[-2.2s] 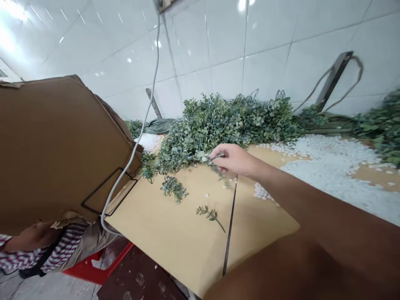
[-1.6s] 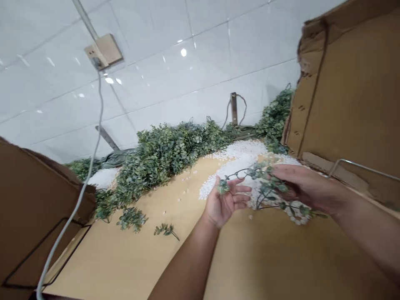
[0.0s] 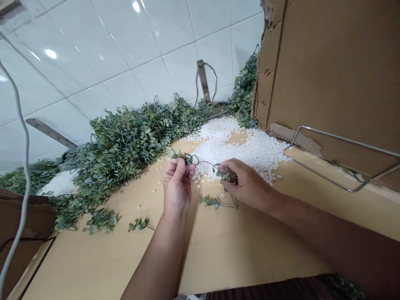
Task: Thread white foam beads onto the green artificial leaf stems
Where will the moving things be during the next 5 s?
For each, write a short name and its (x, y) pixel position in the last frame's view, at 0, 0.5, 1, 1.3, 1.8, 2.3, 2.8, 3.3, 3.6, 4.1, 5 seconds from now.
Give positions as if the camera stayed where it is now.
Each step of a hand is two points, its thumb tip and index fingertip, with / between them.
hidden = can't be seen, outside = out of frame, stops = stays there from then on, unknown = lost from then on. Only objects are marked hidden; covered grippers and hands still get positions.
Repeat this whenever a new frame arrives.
green three-branch leaf stem: (225, 190) (232, 182) (241, 173) (248, 179) (233, 185) (249, 176) (257, 183) (252, 183) (252, 182) (246, 188) (247, 195)
small green looped leaf stem: (183, 158) (173, 160) (165, 161) stops
white foam bead: hidden hidden hidden hidden hidden hidden (225, 194) (229, 192) (223, 179) (225, 181) (230, 190)
left hand: (188, 160)/(181, 164) (152, 164)/(156, 157) (229, 176)/(233, 175) (230, 187)/(230, 178) (240, 192)/(238, 186) (232, 182)/(227, 180) (221, 194)/(226, 197) (230, 195)/(231, 197) (229, 181)/(225, 180) (229, 183)/(226, 179) (236, 194)/(229, 190)

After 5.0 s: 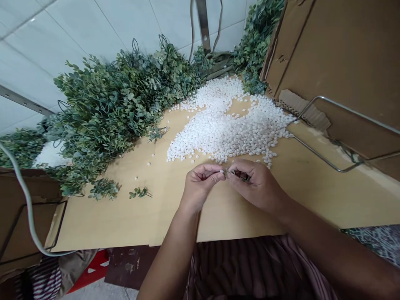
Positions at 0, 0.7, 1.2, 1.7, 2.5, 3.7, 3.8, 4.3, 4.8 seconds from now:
green three-branch leaf stem: (239, 176) (239, 179) (236, 183) (218, 190) (227, 207) (227, 205) (223, 201) (240, 206) (235, 209)
white foam bead: (223, 172) (225, 176) (225, 181) (200, 225) (212, 244) (214, 240) (199, 228) (224, 250) (221, 253)
left hand: (228, 176)/(222, 171) (233, 178)/(226, 176) (225, 168)/(231, 173) (225, 179)/(230, 178) (245, 198)/(234, 205) (234, 188)/(226, 177) (225, 184)/(219, 175) (245, 197)/(239, 184) (243, 195)/(241, 190)
right hand: (229, 175)/(234, 185) (229, 178)/(233, 188) (231, 183)/(222, 186) (259, 189)/(248, 180) (229, 199)/(227, 171) (229, 187)/(232, 184) (232, 185)/(233, 178) (247, 173)/(245, 170) (235, 182)/(232, 184)

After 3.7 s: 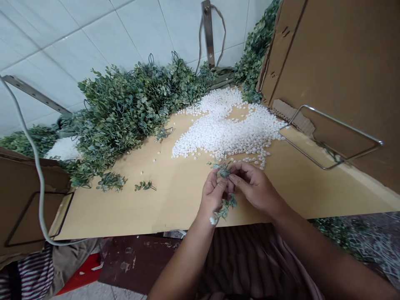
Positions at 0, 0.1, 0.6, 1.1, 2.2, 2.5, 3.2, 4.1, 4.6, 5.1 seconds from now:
green three-branch leaf stem: (225, 192) (222, 188) (236, 192) (232, 193) (242, 200) (244, 206) (231, 198) stops
white foam bead: (212, 220) (200, 211) (221, 228) (218, 229) (227, 229) (234, 239) (215, 214) (214, 215) (213, 214) (210, 209)
white foam bead: hidden hidden hidden hidden (210, 167) (217, 171) (220, 173) stops
left hand: (231, 175)/(225, 169) (224, 172)/(219, 168) (240, 182)/(236, 175) (239, 181)/(237, 180) (211, 164)/(211, 164) (220, 170)/(217, 167) (225, 174)/(223, 169) (226, 174)/(223, 171) stops
right hand: (227, 175)/(229, 174) (230, 173)/(231, 169) (242, 162)/(241, 162) (231, 168)/(229, 173) (229, 173)/(229, 180) (227, 175)/(225, 178) (225, 176)/(224, 181) (225, 176)/(227, 183) stops

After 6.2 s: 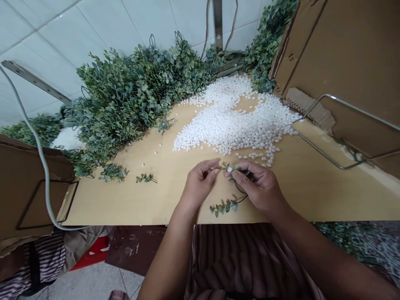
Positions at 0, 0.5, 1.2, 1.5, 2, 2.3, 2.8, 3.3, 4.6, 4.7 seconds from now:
green three-branch leaf stem: (233, 193) (232, 202) (226, 190) (229, 188) (232, 186) (230, 189) (232, 189) stops
white foam bead: (211, 210) (209, 221) (207, 202) (206, 194) (209, 190) (209, 192) hidden hidden hidden hidden
white foam bead: (229, 169) (242, 202) (219, 176) (218, 179) (223, 179) (219, 180) (223, 182) stops
white foam bead: hidden hidden hidden hidden hidden (225, 165) (227, 170) stops
left hand: (218, 170)/(221, 161) (222, 170)/(223, 167) (230, 172)/(227, 165) (213, 155)/(215, 151) (205, 149)/(208, 150) (229, 165)/(228, 164) (232, 171)/(229, 169) (233, 174)/(231, 174) stops
right hand: (232, 172)/(228, 176) (259, 198)/(237, 204) (223, 176)/(217, 173) (228, 170)/(228, 180) (232, 168)/(235, 180) (229, 170)/(233, 182) (231, 171)/(242, 185) (230, 173)/(235, 187) (233, 177)/(241, 186) (234, 177)/(242, 186)

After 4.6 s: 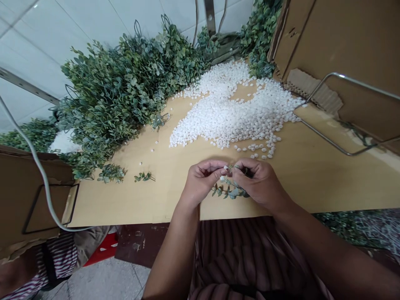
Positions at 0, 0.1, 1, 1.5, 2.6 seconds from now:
right hand: (232, 172)/(240, 180) (233, 171)/(241, 181) (233, 172)/(241, 181) (231, 172)/(239, 182) (228, 174)/(232, 183)

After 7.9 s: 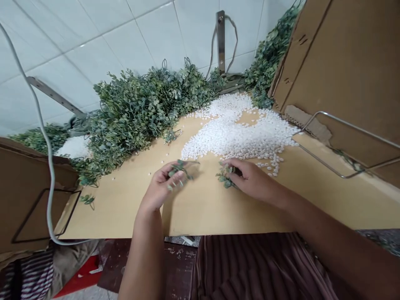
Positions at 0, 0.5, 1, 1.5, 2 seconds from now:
bushy green leaf stem: (227, 175) (251, 178) (242, 179) (233, 188) (235, 187)
green forked leaf stem: (179, 173) (163, 166) (161, 172) stops
white foam bead: hidden hidden hidden (218, 166) (226, 172)
left hand: (186, 172)/(185, 167) (167, 168)/(161, 158) (195, 158)/(198, 157) (220, 165)/(220, 165) (230, 172)/(226, 170)
right hand: (227, 173)/(220, 167) (257, 160)/(249, 170) (246, 169)/(246, 179) (235, 176)/(239, 189) (233, 178)/(239, 190)

